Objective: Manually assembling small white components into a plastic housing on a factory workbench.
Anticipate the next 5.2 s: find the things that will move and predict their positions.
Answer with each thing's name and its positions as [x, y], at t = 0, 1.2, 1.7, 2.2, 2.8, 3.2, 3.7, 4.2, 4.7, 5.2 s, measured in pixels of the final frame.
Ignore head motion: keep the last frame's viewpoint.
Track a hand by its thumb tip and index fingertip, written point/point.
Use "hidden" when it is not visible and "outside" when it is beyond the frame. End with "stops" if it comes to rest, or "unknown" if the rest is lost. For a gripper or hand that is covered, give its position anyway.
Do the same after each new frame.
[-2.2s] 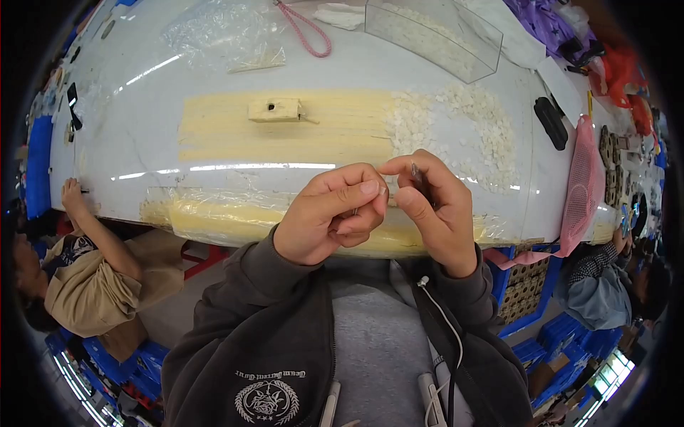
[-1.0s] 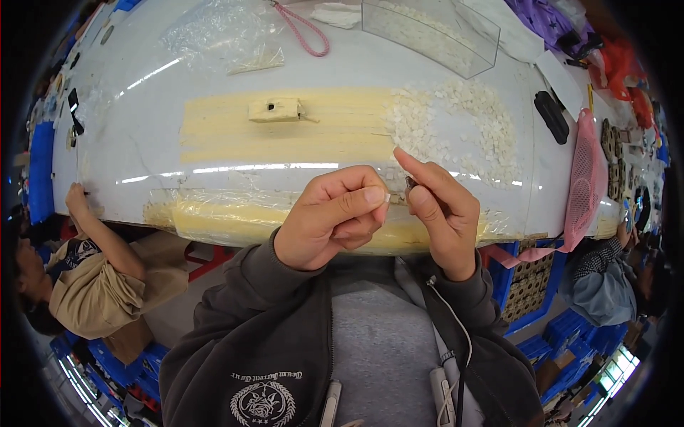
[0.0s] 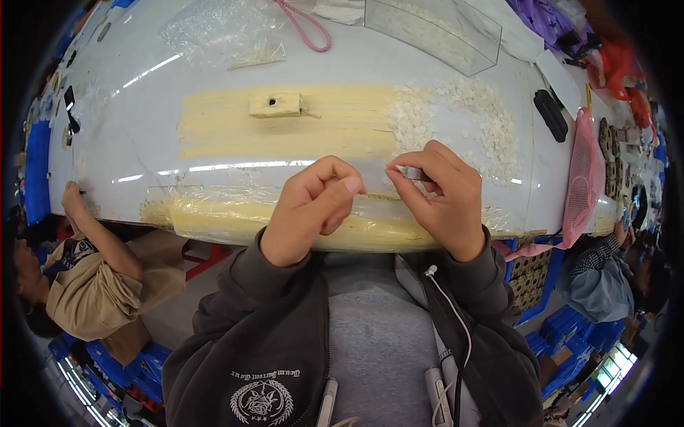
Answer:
small metal blade tool: [413, 174] [386, 212] [385, 216] [384, 216] [389, 158] [374, 139] [378, 129] [444, 199] [419, 211] [387, 216]
left hand: [371, 187]/[376, 194] [381, 196]/[389, 210] [383, 201]/[387, 217] [385, 203]/[388, 220] [363, 205]/[350, 208] [357, 192]/[347, 202] [374, 187]/[374, 202] [405, 203]/[409, 213] [393, 192]/[398, 202] [387, 200]/[395, 211]
right hand: [418, 181]/[411, 177] [413, 225]/[393, 196] [411, 227]/[393, 201] [412, 228]/[394, 200] [408, 167]/[403, 149] [407, 155]/[413, 153] [409, 158]/[415, 155] [421, 219]/[421, 205] [413, 224]/[405, 194] [414, 227]/[397, 194]

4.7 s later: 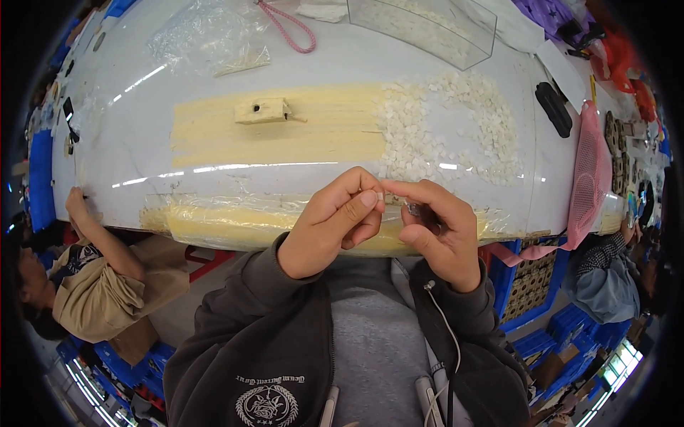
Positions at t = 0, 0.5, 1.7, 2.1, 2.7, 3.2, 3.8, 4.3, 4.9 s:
small metal blade tool: [421, 212] [389, 218] hidden [401, 225] [397, 216] [394, 209] [433, 194] [395, 171] [418, 187]
tiny white piece: hidden [381, 211] [390, 218] [391, 220] [389, 223] [388, 221] [363, 219] hidden hidden
left hand: [394, 193]/[400, 204] [389, 202]/[397, 213] [397, 214]/[407, 223] [403, 218]/[410, 225] [400, 222]/[408, 229] [398, 219]/[404, 228] [382, 221]/[375, 224] [344, 199]/[333, 205] [399, 191]/[410, 202]

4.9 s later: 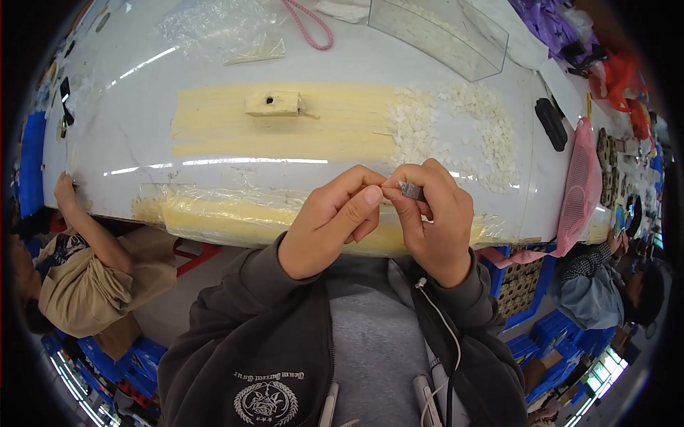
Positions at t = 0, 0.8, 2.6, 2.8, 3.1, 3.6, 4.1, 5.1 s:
small metal blade tool: [413, 191] [384, 212] [387, 214] [385, 218] [385, 208] [413, 189] [404, 162] [412, 164]
left hand: [394, 194]/[404, 205] [378, 198]/[388, 209] [386, 204]/[393, 220] unknown
right hand: [413, 195]/[415, 183] [409, 223]/[392, 192] [413, 225]/[393, 193] [413, 226]/[392, 195] [416, 222]/[397, 188] [413, 205]/[410, 180] [419, 170]/[418, 158] [410, 188]/[411, 188]

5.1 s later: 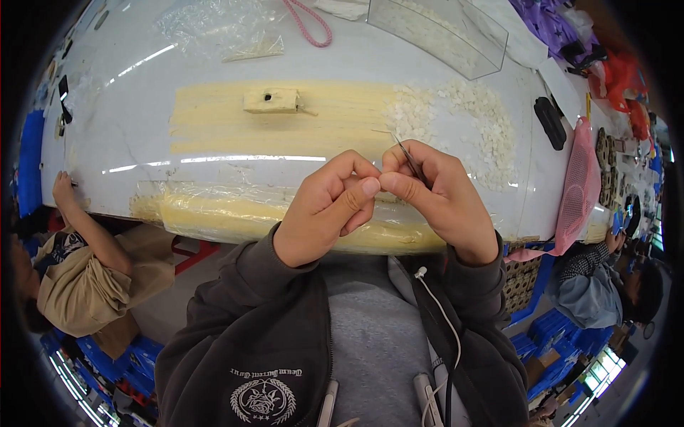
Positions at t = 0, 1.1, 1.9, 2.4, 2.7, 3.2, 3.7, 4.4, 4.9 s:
small metal blade tool: [411, 163] [392, 216] hidden hidden [394, 224] [390, 213] [415, 187] [410, 150] [425, 145]
left hand: [391, 185]/[396, 189] [389, 205]/[397, 218] [388, 215]/[398, 218] [391, 218]/[401, 218] [388, 216]/[400, 216] [393, 212]/[399, 221] [403, 218]/[400, 229] [365, 194]/[356, 200] [386, 186]/[382, 201]
right hand: [408, 188]/[410, 187] [416, 227]/[399, 196] unknown

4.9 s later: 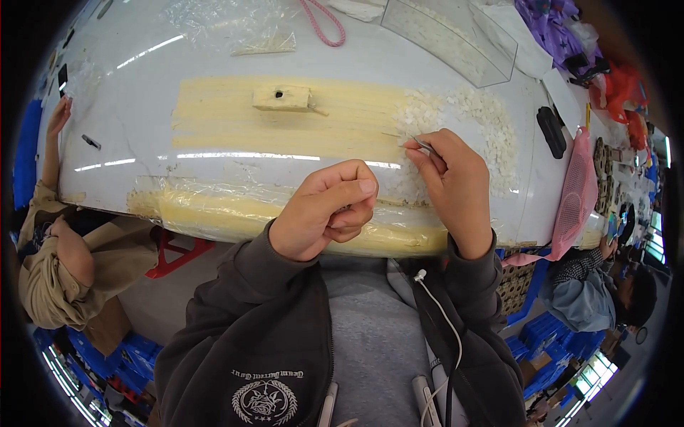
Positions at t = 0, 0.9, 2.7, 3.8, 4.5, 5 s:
small metal blade tool: [426, 147] [420, 199] [390, 207] [405, 165] [393, 167] [440, 169]
left hand: [388, 187]/[384, 202] [399, 184]/[405, 194] [392, 195]/[398, 212] [370, 202]/[358, 204] [340, 157]/[383, 171] [371, 180]/[396, 187]
right hand: [438, 159]/[440, 151] [415, 199]/[416, 181] [411, 219]/[403, 189] [421, 175]/[423, 164] [416, 174]/[413, 159] [418, 178]/[417, 167]

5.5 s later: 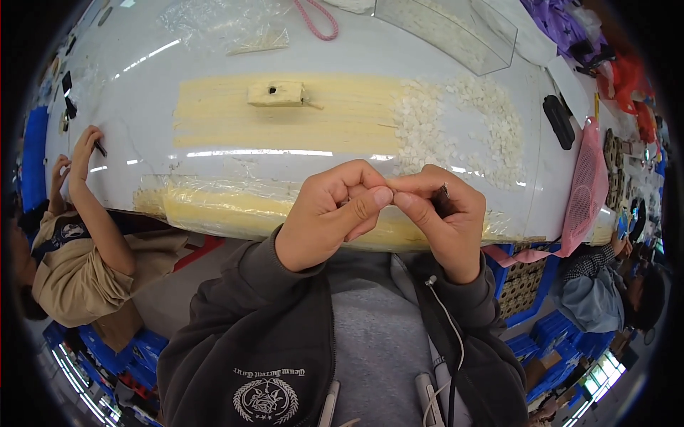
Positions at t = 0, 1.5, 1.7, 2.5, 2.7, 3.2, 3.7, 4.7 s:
small metal blade tool: [440, 199] hidden [400, 212] [399, 171] [394, 163] [366, 156] [410, 172] [393, 190]
left hand: [404, 194]/[402, 201] [400, 200]/[405, 212] [400, 200]/[406, 213] [338, 178]/[324, 184] [339, 174]/[323, 185] [334, 171]/[321, 186] [385, 183]/[394, 193] [394, 178]/[402, 188]

